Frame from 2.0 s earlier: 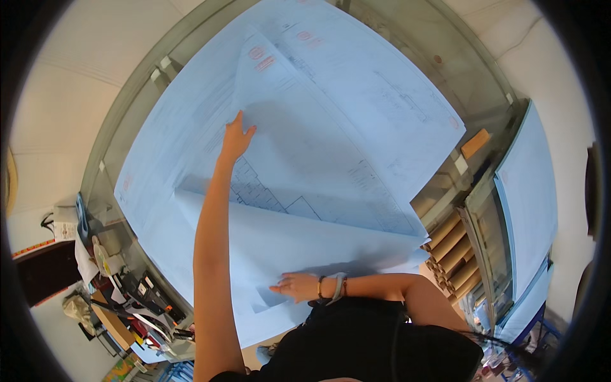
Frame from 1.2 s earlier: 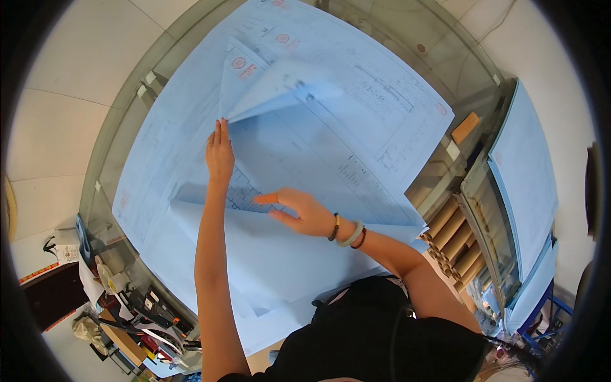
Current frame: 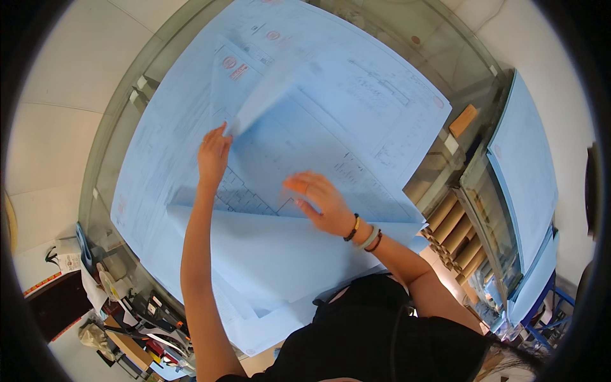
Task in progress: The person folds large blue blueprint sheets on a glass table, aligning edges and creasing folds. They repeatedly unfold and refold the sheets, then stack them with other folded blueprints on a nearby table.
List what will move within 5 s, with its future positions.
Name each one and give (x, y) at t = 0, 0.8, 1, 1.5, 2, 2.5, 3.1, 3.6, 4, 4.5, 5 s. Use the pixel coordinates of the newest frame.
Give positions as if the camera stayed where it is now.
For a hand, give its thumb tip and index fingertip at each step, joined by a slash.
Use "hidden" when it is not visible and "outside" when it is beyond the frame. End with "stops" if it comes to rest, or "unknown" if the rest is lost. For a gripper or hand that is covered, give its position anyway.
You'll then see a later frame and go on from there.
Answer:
left hand: (228, 141)/(226, 138) (277, 167)/(256, 139) (280, 168)/(256, 139) (264, 175)/(240, 150) (224, 171)/(209, 159) (215, 125)/(203, 124) (251, 175)/(259, 172) (281, 167)/(266, 140) (284, 166)/(266, 139) (253, 172)/(219, 157) (209, 133)/(196, 127)
right hand: (299, 200)/(287, 185) (307, 165)/(303, 143) (307, 164)/(303, 142) (275, 126)/(271, 101) (292, 109)/(285, 92) (285, 303)/(261, 299) (293, 175)/(293, 146) unknown

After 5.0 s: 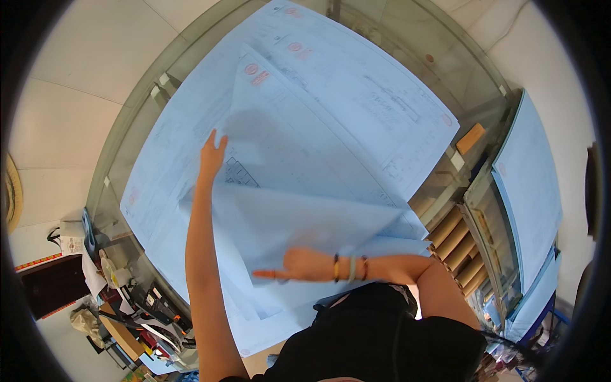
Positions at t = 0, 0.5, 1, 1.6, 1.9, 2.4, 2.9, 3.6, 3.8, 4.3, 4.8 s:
left hand: (226, 136)/(213, 130) (253, 152)/(256, 145) (285, 191)/(289, 172) (297, 177)/(279, 148) (287, 182)/(265, 154) (267, 179)/(237, 159) (236, 138)/(221, 129) (275, 192)/(280, 187) (284, 184)/(286, 160) (295, 183)/(282, 152) (242, 188)/(219, 173)
right hand: (283, 275)/(258, 271) (282, 286)/(261, 270) (307, 180)/(308, 157) (297, 171)/(293, 151) (291, 145)/(286, 123) (312, 121)/(308, 97) (293, 296)/(268, 290) (309, 181)/(310, 156) (307, 182)/(310, 157) (277, 173)/(272, 150) (322, 124)/(326, 97)

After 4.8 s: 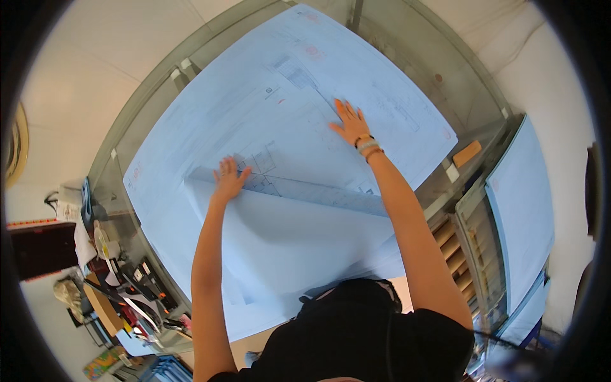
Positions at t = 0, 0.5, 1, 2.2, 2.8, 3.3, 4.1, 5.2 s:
stack of blue blueprint sheets with plain title cover: (298, 199) (300, 203) (288, 221) (262, 208) (263, 209) (260, 210) (260, 211) (249, 229)
left hand: (248, 173)/(228, 155) (238, 257)/(224, 248) (222, 227)/(230, 199) (243, 245)/(223, 237) unknown
right hand: (331, 125)/(338, 101) (394, 191)/(408, 165) (436, 194)/(435, 180) (256, 188)/(245, 168) (325, 98)/(338, 85) (329, 91)/(331, 83) (263, 146)/(258, 126) (409, 222)/(417, 206)

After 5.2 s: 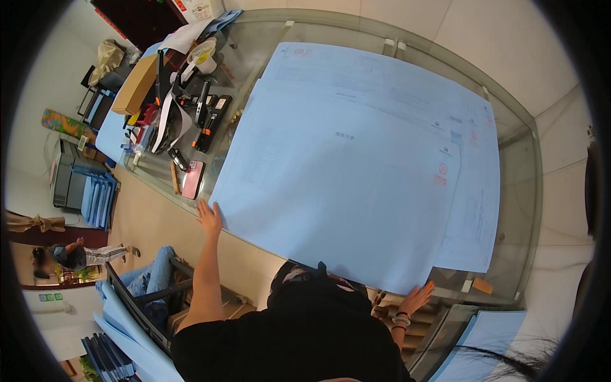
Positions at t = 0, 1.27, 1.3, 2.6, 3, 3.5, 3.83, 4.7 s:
stack of blue blueprint sheets with plain title cover: (334, 172) (321, 188) (328, 191) outside (451, 373) stops
left hand: (216, 204)/(202, 200) (219, 164)/(219, 166) (221, 158)/(222, 161) (504, 333)/(506, 327) (454, 283)/(467, 277) (299, 243)/(302, 228) (301, 253)/(305, 238) (367, 252)/(378, 236)
right hand: (418, 285)/(431, 280) (401, 296)/(403, 294) (402, 295)/(405, 294) outside outside (474, 310)/(484, 306) (411, 254)/(438, 252) (407, 256)/(434, 256)

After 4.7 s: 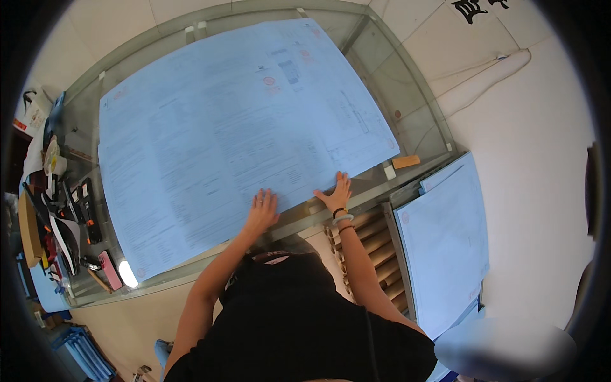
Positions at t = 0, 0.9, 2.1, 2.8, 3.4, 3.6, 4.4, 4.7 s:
stack of blue blueprint sheets with dense text: (205, 167) (211, 166) (213, 164) (213, 163) (212, 164) (213, 163) (228, 152) (238, 140)
left hand: (277, 214)/(274, 195) (257, 201)/(256, 203) (255, 200)/(255, 204) (255, 200)/(255, 205) (254, 200)/(254, 205) (255, 199)/(254, 204) stops
right hand: (314, 191)/(340, 172) (341, 183)/(340, 177) (337, 186)/(341, 177) (338, 186)/(341, 176) (332, 186)/(337, 176) (332, 186)/(337, 176) (348, 199)/(356, 192) (380, 249)/(385, 251)

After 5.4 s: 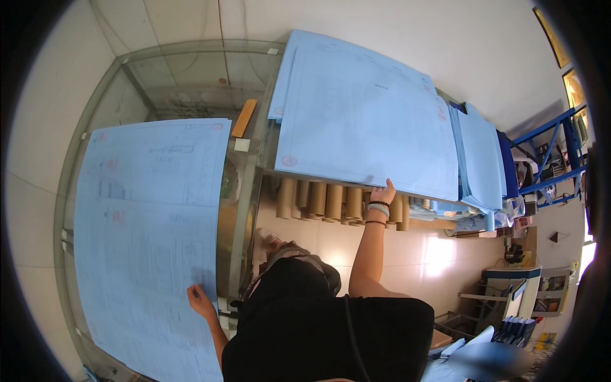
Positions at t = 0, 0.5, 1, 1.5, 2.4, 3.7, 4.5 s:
stack of blue blueprint sheets with plain title cover: (368, 119) (368, 117) (369, 113) (381, 111) (377, 115) (380, 121) (411, 127)
left hand: (196, 286)/(198, 286) (196, 263)/(195, 263) (299, 178)/(299, 159) (344, 154)/(335, 152) (333, 140)/(319, 144) (324, 149)/(317, 148) (426, 175)/(434, 170)
right hand: (389, 179)/(386, 178) (401, 184)/(397, 182) (413, 169)/(409, 171) (410, 156)/(410, 161) (398, 195)/(393, 192) (444, 192)/(451, 190) (431, 195)/(447, 198)

